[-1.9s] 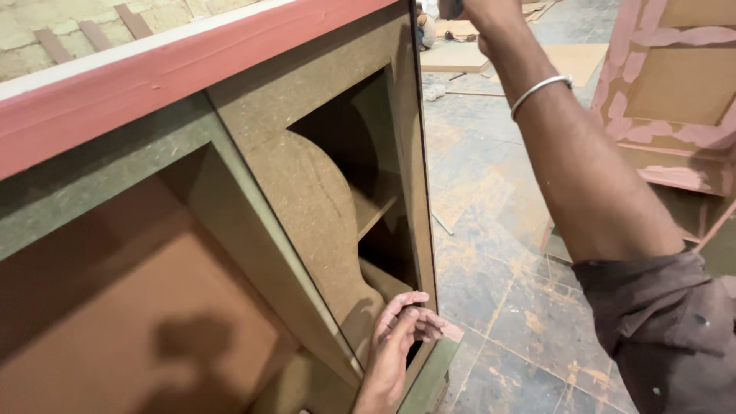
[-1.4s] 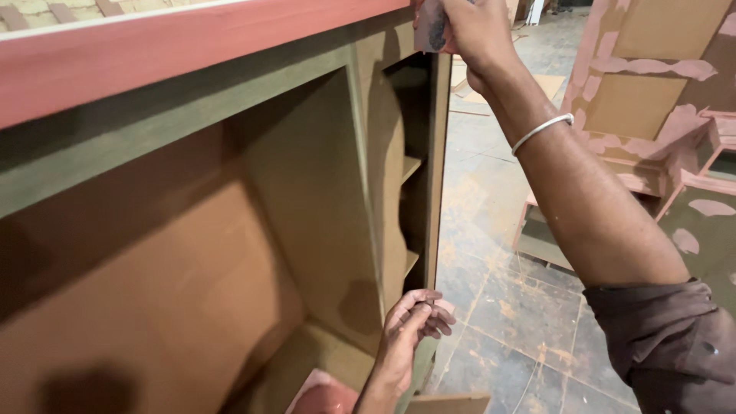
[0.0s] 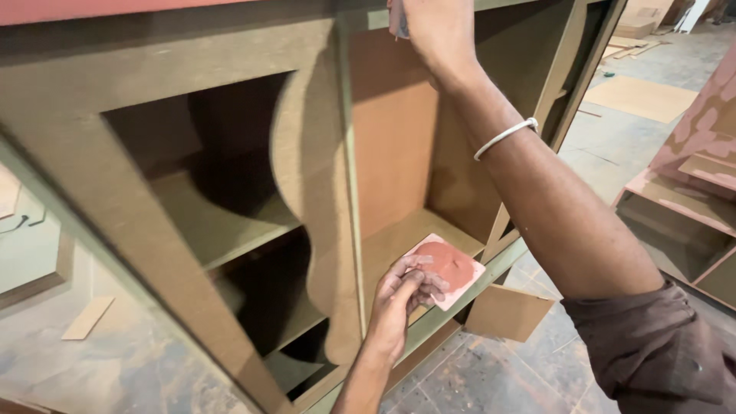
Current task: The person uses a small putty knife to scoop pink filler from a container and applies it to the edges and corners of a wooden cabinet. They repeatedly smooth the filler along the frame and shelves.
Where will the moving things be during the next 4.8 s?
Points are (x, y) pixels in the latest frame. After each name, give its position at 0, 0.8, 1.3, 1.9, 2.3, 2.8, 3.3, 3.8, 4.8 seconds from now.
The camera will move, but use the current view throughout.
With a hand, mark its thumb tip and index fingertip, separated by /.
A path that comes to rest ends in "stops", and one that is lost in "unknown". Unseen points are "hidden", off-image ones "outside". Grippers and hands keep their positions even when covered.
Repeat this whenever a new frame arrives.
small flat metal putty scraper: (398, 18) (155, 118) outside outside outside (449, 378) (488, 340) (462, 286) (459, 246)
left hand: (418, 273)/(429, 264) (269, 350)/(289, 331) outside/(235, 391) outside outside outside/(377, 400) (413, 344)/(422, 360) (423, 297)/(427, 291) (466, 308)/(456, 318)
right hand: outside/(394, 6) outside outside outside outside/(420, 409) (466, 374)/(455, 365) (500, 335)/(488, 334) (474, 286)/(466, 282) (477, 252)/(466, 248)

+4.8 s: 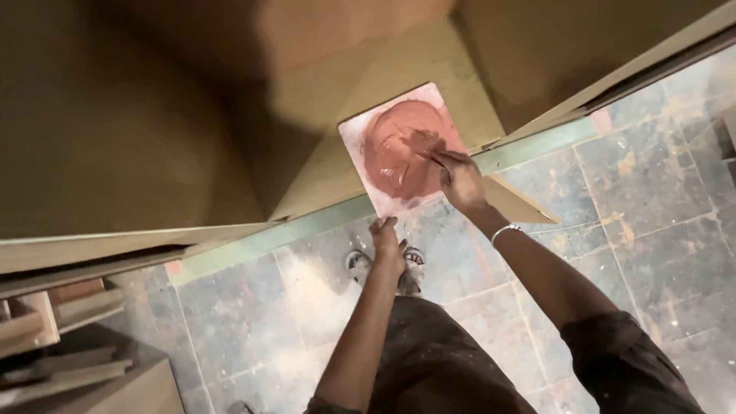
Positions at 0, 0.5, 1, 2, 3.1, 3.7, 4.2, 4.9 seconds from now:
small flat metal putty scraper: (428, 145) (409, 174) (408, 187) (423, 184) outside hidden hidden hidden
cabinet door with wavy cutout: (644, 75) (644, 75) (644, 75) (644, 75) outside outside hidden hidden
cabinet door with wavy cutout: (115, 255) (115, 255) (46, 270) (86, 323) hidden hidden hidden hidden
left hand: (394, 220)/(382, 220) (385, 217)/(368, 218) (61, 290)/(49, 254) (313, 281)/(309, 279) outside outside (730, 224)/outside outside
right hand: (446, 168)/(435, 154) (421, 186)/(409, 179) (416, 192)/(400, 182) (425, 195)/(417, 189) outside unknown

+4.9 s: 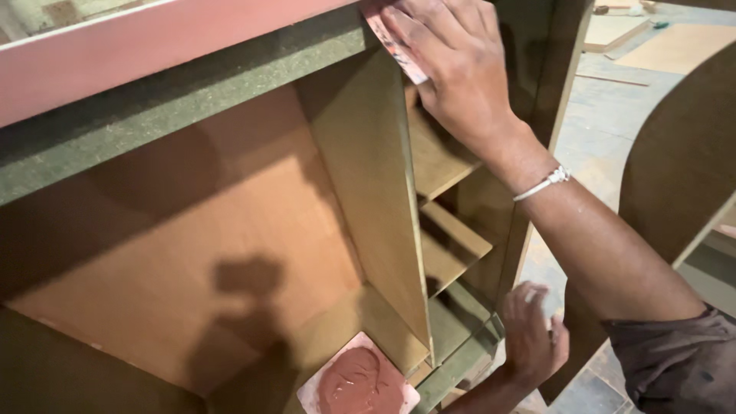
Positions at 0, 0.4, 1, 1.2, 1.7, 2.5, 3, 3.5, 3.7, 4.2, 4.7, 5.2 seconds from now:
small flat metal putty scraper: (394, 40) (409, 39) (461, 114) (464, 105) (397, 184) (379, 263) (339, 268) (359, 233) (355, 227) outside outside outside
left hand: (556, 318)/(542, 289) (618, 336)/(594, 283) (525, 324)/(530, 316) (439, 274)/(446, 267) (394, 217)/(399, 211) (342, 260)/(353, 234) (307, 274)/(320, 244) (337, 261)/(336, 235) (340, 262)/(335, 242) outside outside outside
right hand: (420, 56)/(398, 20) (428, 51)/(416, 10) (464, 122)/(462, 108) (468, 114)/(464, 98) (428, 178)/(403, 175) (420, 220)/(357, 198) (394, 78)/(339, 24) (425, 224)/(383, 205) (370, 258)/(358, 262) outside outside outside

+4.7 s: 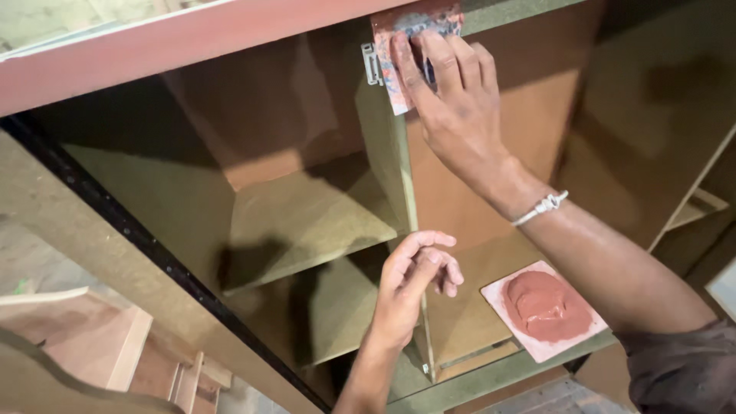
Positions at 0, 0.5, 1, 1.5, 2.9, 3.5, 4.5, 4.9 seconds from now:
small flat metal putty scraper: (414, 52) (405, 52) (411, 49) (423, 86) (646, 324) (646, 310) (594, 314) (649, 300)
left hand: (436, 252)/(449, 242) (420, 248)/(434, 242) (431, 242)/(444, 234) (445, 242)/(458, 234) (603, 304)/(616, 292) (614, 286)/(624, 283) (569, 313)/(577, 308) (618, 287)/(628, 277)
right hand: (428, 88)/(407, 50) (414, 67)/(407, 37) (429, 69)/(414, 35) (438, 105)/(431, 65) (707, 279)/(679, 235) (711, 327)/(659, 297) (632, 308)/(613, 268) (729, 287)/(680, 258)

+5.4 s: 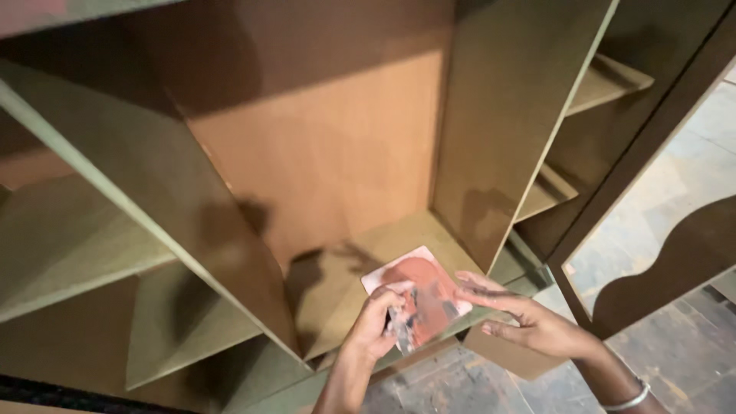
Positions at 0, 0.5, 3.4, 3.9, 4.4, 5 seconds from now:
small flat metal putty scraper: (419, 315) (417, 328) (347, 241) (326, 236) (332, 303) (305, 365)
left hand: (406, 301)/(418, 287) (392, 301)/(405, 291) (320, 232)/(339, 224) (303, 232)/(317, 221) (313, 289)/(329, 273) (275, 329)/(300, 315)
right hand: (483, 332)/(455, 291) (461, 314)/(429, 288) outside outside (415, 314)/(343, 279) (335, 380)/(293, 320)

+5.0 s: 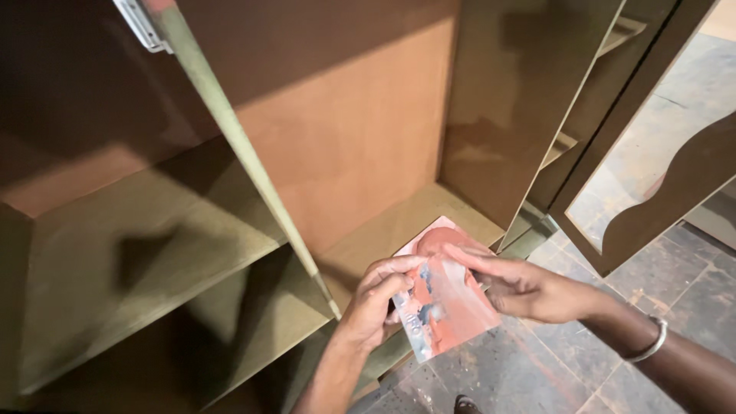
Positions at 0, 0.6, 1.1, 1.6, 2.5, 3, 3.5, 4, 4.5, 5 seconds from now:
small flat metal putty scraper: (444, 305) (441, 323) (435, 311) (455, 333) (441, 327) (411, 212) (404, 210) (396, 230) (389, 236) (417, 304)
left hand: (406, 281)/(423, 265) (407, 292)/(420, 282) (403, 286)/(417, 281) (419, 302)/(435, 292) (407, 295)/(423, 285) (382, 204)/(401, 189) (383, 196)/(404, 181) (371, 216)/(384, 204) (372, 223)/(387, 213) (393, 271)/(411, 258)
right hand: (497, 300)/(452, 255) (467, 313)/(418, 278) (471, 355)/(418, 337) (489, 332)/(448, 263) (486, 317)/(450, 282) (554, 86)/(548, 30) outside outside outside (476, 288)/(427, 237)

